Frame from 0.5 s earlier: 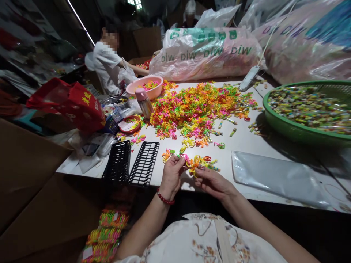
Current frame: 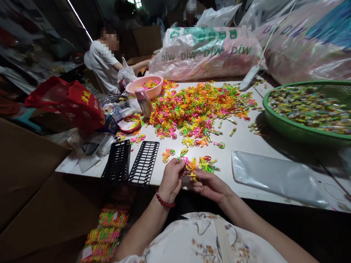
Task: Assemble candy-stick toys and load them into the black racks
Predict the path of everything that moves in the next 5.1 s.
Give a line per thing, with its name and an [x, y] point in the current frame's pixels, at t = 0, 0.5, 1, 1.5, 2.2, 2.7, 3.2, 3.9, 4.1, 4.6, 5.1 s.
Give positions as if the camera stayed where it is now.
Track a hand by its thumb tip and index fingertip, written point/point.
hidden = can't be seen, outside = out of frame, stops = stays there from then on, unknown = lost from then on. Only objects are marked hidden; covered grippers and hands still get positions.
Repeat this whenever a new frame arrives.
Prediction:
pink toy bicycle with yellow wheels: [186, 161] [185, 159] [186, 161] [186, 163] [175, 166] [179, 164] [183, 170] [185, 174] [185, 175] [211, 162] [220, 161]
orange toy bicycle with yellow wheels: [192, 167] [190, 165] [191, 168] [188, 171] [185, 161] [186, 154] stops
yellow candy stick: [193, 177] [197, 178] hidden hidden hidden [188, 160] [191, 164] [190, 170] [189, 173] [220, 165] [230, 168]
left hand: [189, 160]/[184, 164] [187, 159]/[182, 162] [189, 161]/[183, 164] [189, 164]/[183, 165] [181, 160]/[176, 162] [179, 162]/[175, 156] [182, 159]/[181, 165] [183, 161]/[183, 167] [183, 161]/[183, 168] [172, 153]/[172, 152] [174, 154]/[166, 151]
right hand: [195, 174]/[192, 174] [194, 173]/[191, 174] [195, 173]/[193, 171] [192, 175]/[188, 172] [193, 168]/[186, 164] [184, 163]/[183, 163] [190, 166]/[193, 174] [189, 172]/[193, 179] [190, 177]/[189, 180] [218, 170]/[216, 170] [232, 133]/[232, 132]

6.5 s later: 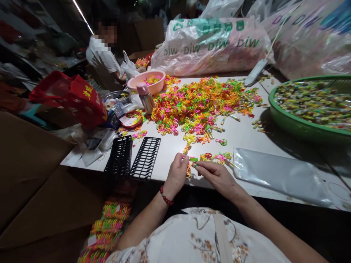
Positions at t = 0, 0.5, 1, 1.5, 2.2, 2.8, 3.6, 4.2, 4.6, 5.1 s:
orange toy bicycle with green wheel: [190, 166] [199, 160] [241, 157] stops
orange toy bicycle with yellow wheels: [187, 149] [187, 149] [184, 146] [181, 152] [187, 148] [195, 162] [190, 168] [192, 169] [191, 171] [189, 172]
green candy stick: [195, 165] [208, 166] hidden hidden [253, 158] stops
pale candy stick: hidden [220, 129] [220, 129] [218, 129] [211, 158] [206, 163] [198, 165] [198, 167] [196, 168] [193, 171]
left hand: [189, 157]/[188, 162] [184, 151]/[186, 156] [186, 150]/[184, 151] [188, 157]/[183, 155] [186, 148]/[182, 146] [196, 164]/[194, 157] [188, 154]/[187, 158] [190, 156]/[188, 162] [191, 156]/[188, 162] [188, 157]/[185, 164]
right hand: [196, 168]/[195, 173] [209, 166]/[204, 165] [228, 134]/[227, 135] [221, 131]/[220, 131] [208, 160]/[207, 160] [198, 164]/[197, 161] [195, 166]/[195, 164] [196, 168]/[199, 169] [197, 170]/[196, 169] [192, 175]/[191, 176]

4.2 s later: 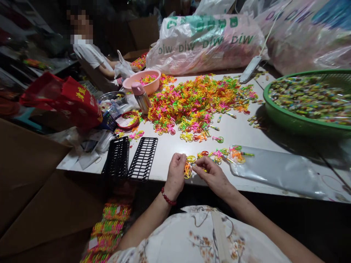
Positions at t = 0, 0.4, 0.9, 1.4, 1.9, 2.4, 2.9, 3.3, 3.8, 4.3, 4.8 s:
orange toy bicycle with yellow wheels: [188, 168] [188, 169] [185, 171] [222, 156] stops
yellow toy bicycle: [187, 136] [187, 136] [187, 136] [187, 136] [187, 136] [187, 136] [192, 137] [190, 153] [192, 164] [194, 175] [201, 175]
pale candy stick: [194, 166] [192, 166] [188, 170] hidden hidden hidden hidden hidden hidden hidden hidden
yellow-green candy stick: hidden hidden [215, 127] [215, 127] [215, 129] [223, 157] [221, 161] [206, 165] [200, 169] [211, 164] [210, 169]
left hand: [187, 155]/[185, 160] [187, 155]/[185, 161] [185, 156]/[182, 163] [187, 140]/[188, 135] [179, 145]/[178, 148] [173, 136]/[177, 138] [183, 139]/[183, 143] [179, 147]/[185, 148] [186, 155]/[187, 155] [191, 162]/[190, 163] [199, 169]/[195, 173]
right hand: [193, 167]/[196, 167] [194, 168]/[193, 168] [189, 174]/[188, 175] [229, 139]/[228, 138] [218, 130]/[217, 127] [215, 157]/[216, 158] [217, 160]/[211, 164] [196, 165]/[194, 163] [194, 168]/[191, 166] [201, 164]/[198, 161] [200, 170]/[196, 167]

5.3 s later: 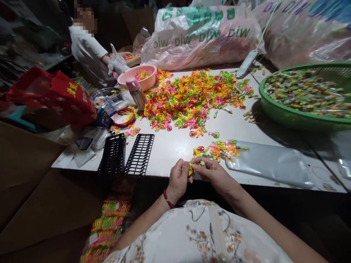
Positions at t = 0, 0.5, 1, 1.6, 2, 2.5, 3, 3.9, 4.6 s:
yellow toy bicycle: [191, 169] [187, 168] [183, 163] [188, 165] [187, 166] [189, 163] [228, 143] [249, 136] [249, 136]
orange toy bicycle with red wheels: [197, 132] [197, 132] [197, 132] [197, 132] [197, 132] [197, 132] [197, 132] [181, 143] [191, 159]
yellow-green candy stick: [202, 163] [198, 162] [196, 164] [192, 167] [190, 167] [191, 167] [240, 148] [257, 144] [257, 144]
left hand: [188, 163]/[189, 172] [186, 161]/[186, 163] [180, 152]/[181, 160] [185, 156]/[186, 163] stops
right hand: [192, 166]/[191, 165] [189, 161]/[187, 163] [196, 164]/[191, 163] [192, 166]/[192, 170] [192, 169]/[188, 167] [192, 171]/[187, 171] [232, 149]/[230, 145] [201, 131]/[201, 129] [200, 158]/[203, 165]

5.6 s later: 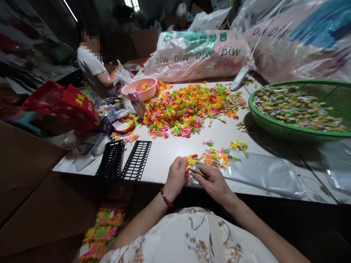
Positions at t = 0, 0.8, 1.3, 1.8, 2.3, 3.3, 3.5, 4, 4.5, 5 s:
orange toy bicycle with red wheels: [190, 167] [209, 150] [206, 149] [206, 149] [206, 149] [206, 149] [206, 149] [206, 149] [206, 149] hidden
pink toy bicycle with red wheels: hidden [165, 132] [164, 146] [187, 169] [182, 172] [184, 171] [184, 171] [183, 172] [192, 161] [201, 149]
left hand: [187, 157]/[186, 167] [172, 133]/[167, 132] [164, 145]/[163, 145] [186, 167]/[186, 159] [183, 158]/[182, 161] [183, 160]/[181, 162] [183, 160]/[182, 162] [182, 160]/[181, 162] [180, 150]/[183, 151] [162, 134]/[157, 130]
right hand: [191, 172]/[191, 175] [215, 157]/[215, 156] [194, 165]/[201, 174] [190, 164]/[189, 164] [189, 168]/[188, 160] [189, 169]/[188, 175] [189, 170]/[187, 175] [187, 172]/[182, 176] [197, 165]/[193, 168] [246, 135]/[244, 129]

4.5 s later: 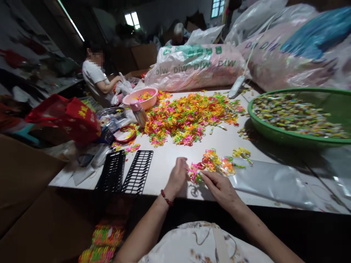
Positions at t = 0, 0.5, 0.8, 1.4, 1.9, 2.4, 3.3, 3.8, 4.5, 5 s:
pink toy bicycle with red wheels: [194, 172] [202, 159] stops
pink toy bicycle with green and yellow wheels: hidden hidden [166, 144] [164, 156] [171, 163] [177, 182] [176, 187] [185, 181] [179, 183] [182, 188]
handful of candy sticks: hidden [243, 134] [241, 133] [231, 136] [197, 175] [194, 176] [192, 178] [191, 181] [192, 184] [193, 184]
left hand: [182, 161]/[185, 161] [162, 144]/[157, 140] [167, 145]/[167, 144] [165, 157]/[163, 153] [173, 164]/[172, 165] [180, 179]/[181, 181] [179, 174]/[184, 180] [185, 182]/[184, 183] [179, 174]/[180, 177] [181, 177]/[181, 177]
right hand: [201, 177]/[196, 179] [246, 143]/[243, 137] [244, 140]/[242, 137] [224, 140]/[223, 134] [194, 179]/[190, 173] [193, 178]/[190, 177] [186, 181]/[187, 183] [187, 184]/[184, 183] [190, 185]/[188, 187] [191, 186]/[191, 188]

